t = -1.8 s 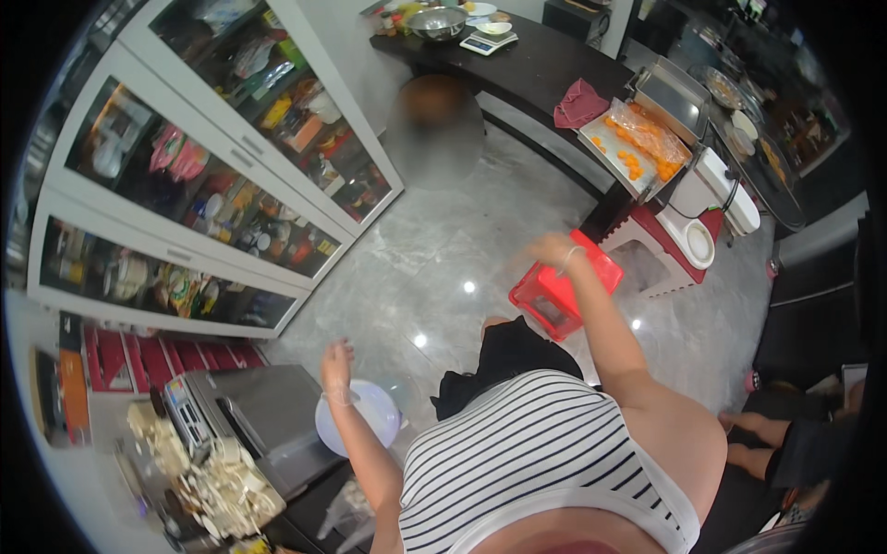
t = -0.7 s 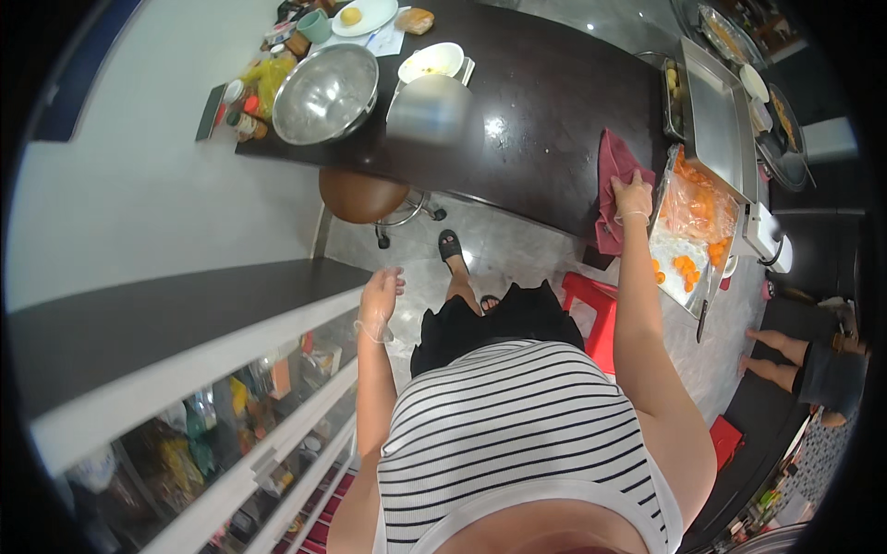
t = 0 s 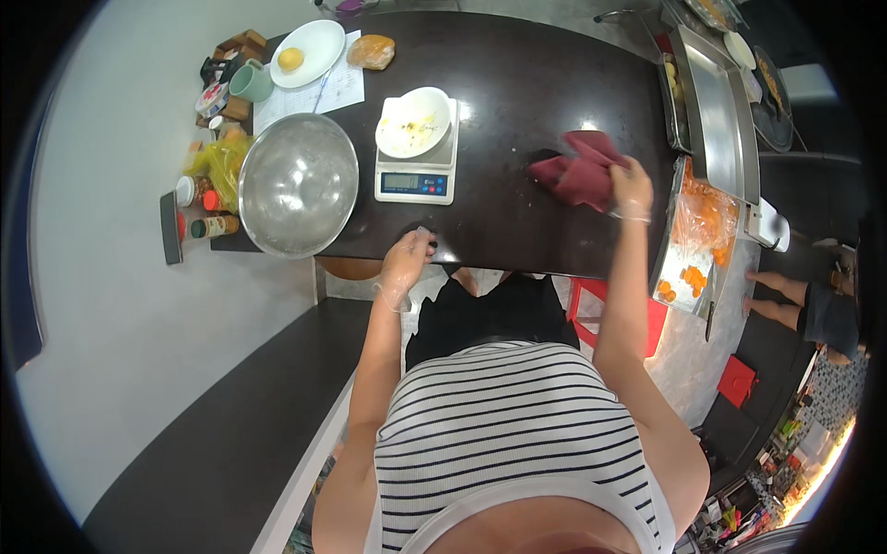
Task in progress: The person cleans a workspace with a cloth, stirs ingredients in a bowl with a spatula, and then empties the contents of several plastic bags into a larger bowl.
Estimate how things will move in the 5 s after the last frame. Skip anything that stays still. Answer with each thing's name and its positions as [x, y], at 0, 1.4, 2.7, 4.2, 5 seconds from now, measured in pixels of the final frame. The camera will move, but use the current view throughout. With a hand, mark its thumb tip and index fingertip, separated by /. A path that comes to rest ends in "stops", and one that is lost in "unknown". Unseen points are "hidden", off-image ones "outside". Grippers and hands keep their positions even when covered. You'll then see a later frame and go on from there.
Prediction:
dark red cloth: [581, 170] [601, 124] [617, 134] [420, 228] [526, 212]
left hand: [423, 234]/[431, 242] [419, 199]/[432, 209] [416, 178]/[423, 195] [376, 257]/[388, 268] [401, 248]/[410, 260]
right hand: [611, 166]/[620, 159] [605, 126]/[599, 107] [595, 126]/[584, 111] [430, 236]/[423, 205] [548, 198]/[554, 183]

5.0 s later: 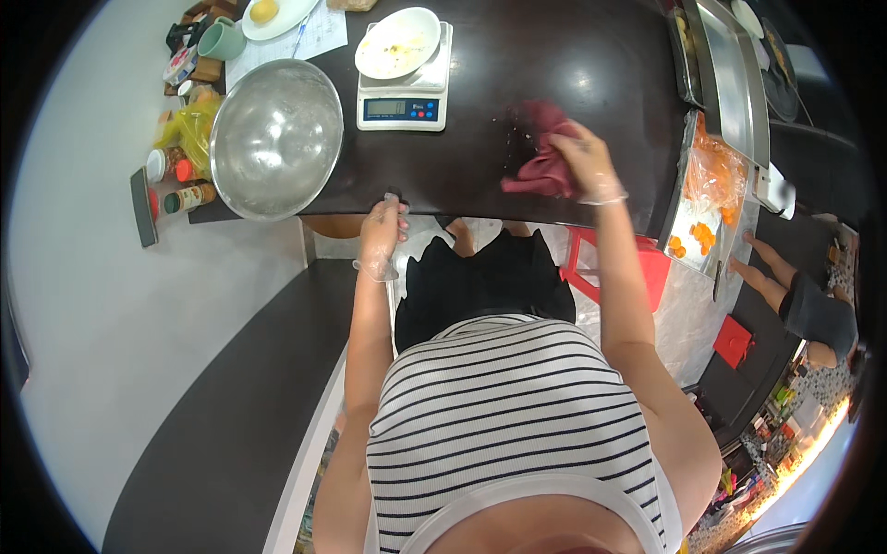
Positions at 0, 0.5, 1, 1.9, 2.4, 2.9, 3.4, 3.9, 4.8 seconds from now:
dark red cloth: [543, 152] [592, 124] [522, 121] [579, 140] [530, 150] [521, 144] [526, 145] [504, 161] [640, 165]
left hand: [394, 199]/[404, 212] [417, 179]/[425, 189] [458, 161]/[449, 155] [444, 197]/[439, 196] [441, 176]/[434, 180] [476, 153]/[465, 121] [492, 159]/[487, 146] [513, 190]/[518, 195] [432, 208]/[443, 210]
right hand: [556, 142]/[561, 127] [585, 113]/[582, 93] [523, 123]/[502, 118] [582, 136]/[582, 122] [539, 131]/[530, 117] [521, 121]/[510, 115] [533, 152]/[544, 136] [506, 170]/[518, 149] [647, 158]/[640, 151]

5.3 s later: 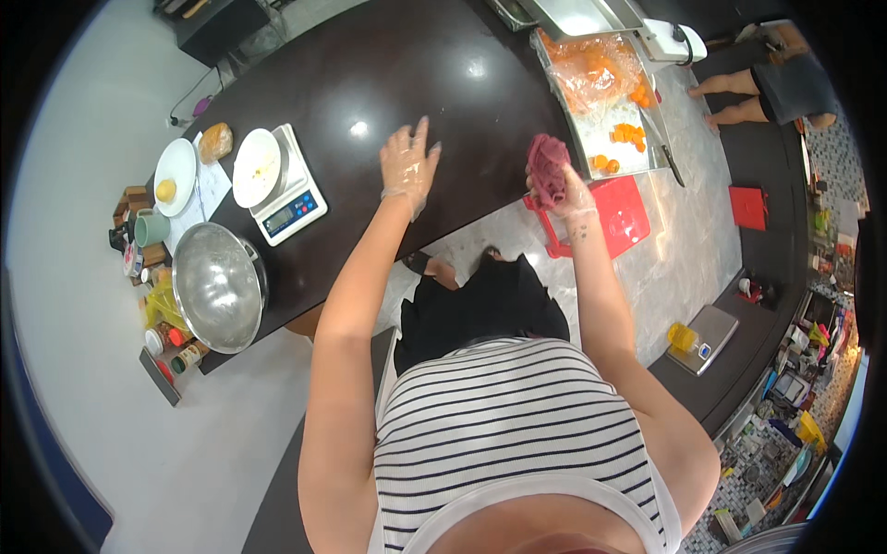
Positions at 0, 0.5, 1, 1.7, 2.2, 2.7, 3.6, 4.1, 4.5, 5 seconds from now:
dark red cloth: [547, 169] [560, 207] [553, 223] [667, 358] [677, 407] [693, 439] [734, 404] [744, 409] [748, 408] [729, 418]
left hand: [432, 144]/[422, 127] [434, 114]/[434, 107] [389, 104]/[386, 107] [658, 279]/[650, 274] [709, 316]/[704, 314] [751, 379]/[748, 377] [746, 409]/[743, 405] [760, 418]/[757, 414] [767, 417]/[763, 415] [748, 395]/[746, 385]
right hand: [559, 158]/[537, 158] [582, 189]/[555, 194] [587, 211]/[556, 203] [687, 365]/[678, 344] [694, 421]/[695, 406] [705, 448]/[710, 437] [743, 419]/[739, 417] [745, 409]/[742, 411] [748, 403]/[745, 405] [740, 424]/[739, 424]

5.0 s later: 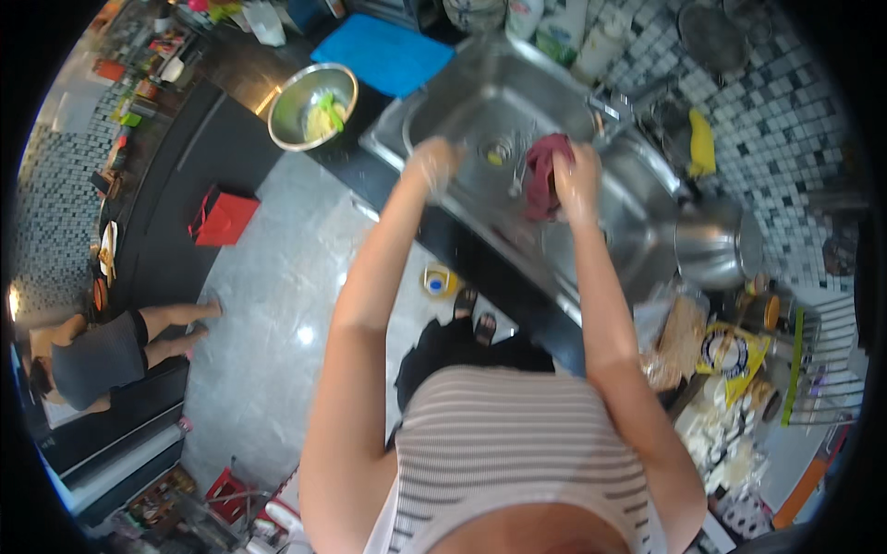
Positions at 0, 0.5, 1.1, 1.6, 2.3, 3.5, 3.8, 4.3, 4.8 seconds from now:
dark red cloth: [546, 176] [510, 247] [514, 251] [514, 251] hidden hidden hidden hidden hidden
small steel bowl with yellow mixture: [312, 107] [312, 107] [315, 118] [317, 128] [330, 466] outside outside outside outside
green spatula: [331, 112] [331, 112] [336, 123] [340, 133] [333, 448] outside outside outside outside
left hand: [464, 157]/[446, 168] [446, 232]/[444, 230] [316, 177]/[328, 181] [312, 151]/[325, 154] [365, 462]/[373, 451] outside outside outside outside
right hand: [551, 167]/[554, 160] [507, 294]/[506, 269] [570, 236]/[585, 224] [516, 234]/[534, 224] [353, 436]/[338, 427] outside outside outside outside

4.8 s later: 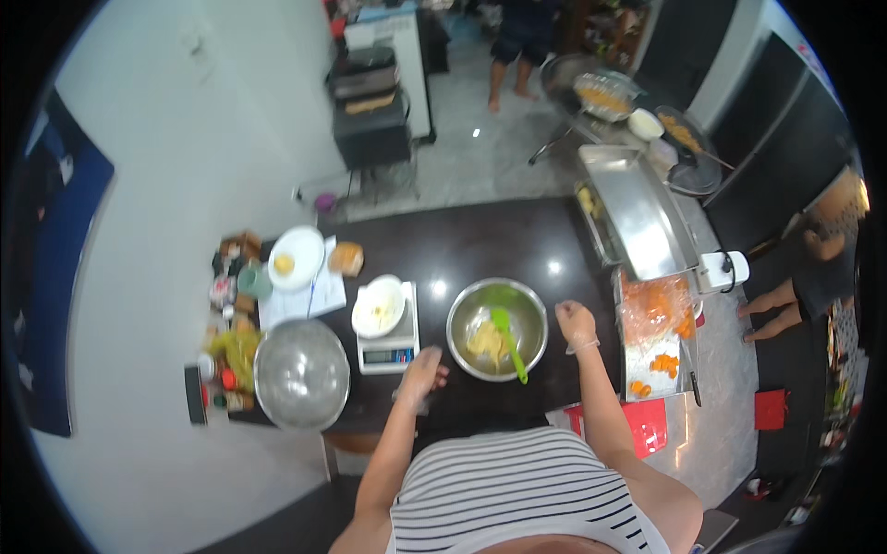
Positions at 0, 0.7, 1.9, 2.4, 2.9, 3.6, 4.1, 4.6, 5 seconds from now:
left hand: [439, 346]/[443, 354] [437, 316]/[442, 306] [471, 532]/[462, 519] outside outside outside outside outside outside
right hand: [559, 305]/[562, 306] [505, 333]/[510, 325] [676, 438]/[626, 456] [539, 502]/[538, 489] outside outside outside outside/[472, 550] [536, 515]/[535, 501]

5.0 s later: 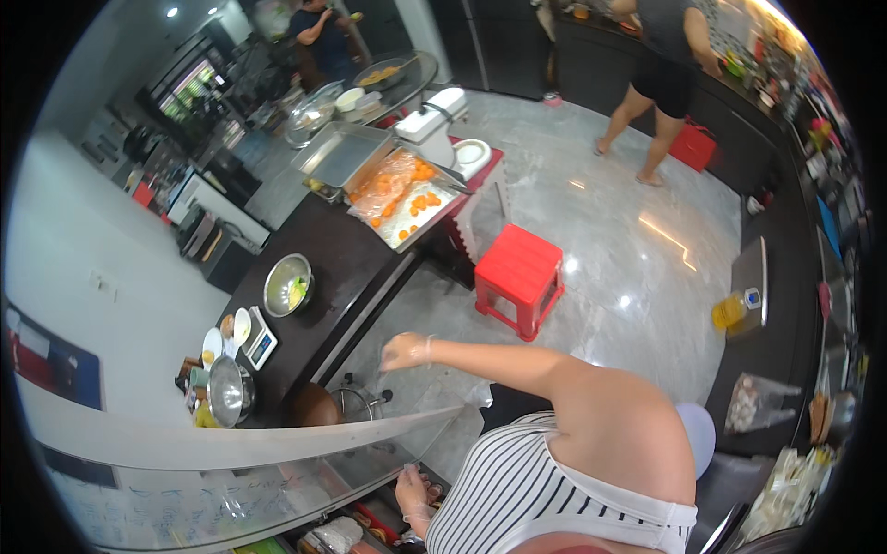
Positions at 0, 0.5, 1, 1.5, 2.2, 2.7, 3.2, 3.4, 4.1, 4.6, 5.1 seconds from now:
white-framed glass cabinet door: [263, 492] [263, 492] [263, 492] [263, 492] [263, 492] [263, 492] outside outside outside [288, 535] hidden
left hand: [410, 466]/[421, 470] [428, 462]/[431, 467] [406, 356]/[412, 357] [319, 347]/[333, 346] [320, 376]/[336, 373] [333, 422]/[343, 412] [369, 472]/[379, 457] [377, 520]/[384, 504] [331, 539]/[338, 526] [286, 379]/[297, 381] [279, 316]/[272, 323]
right hand: [386, 371]/[390, 365] [487, 388]/[497, 381] [533, 308]/[538, 307] [536, 284]/[542, 287] [525, 294]/[536, 294] [439, 379]/[433, 375] [443, 490]/[436, 498] [457, 532]/[448, 537] [428, 538]/[423, 536] [328, 287]/[339, 281] [314, 295]/[321, 293]

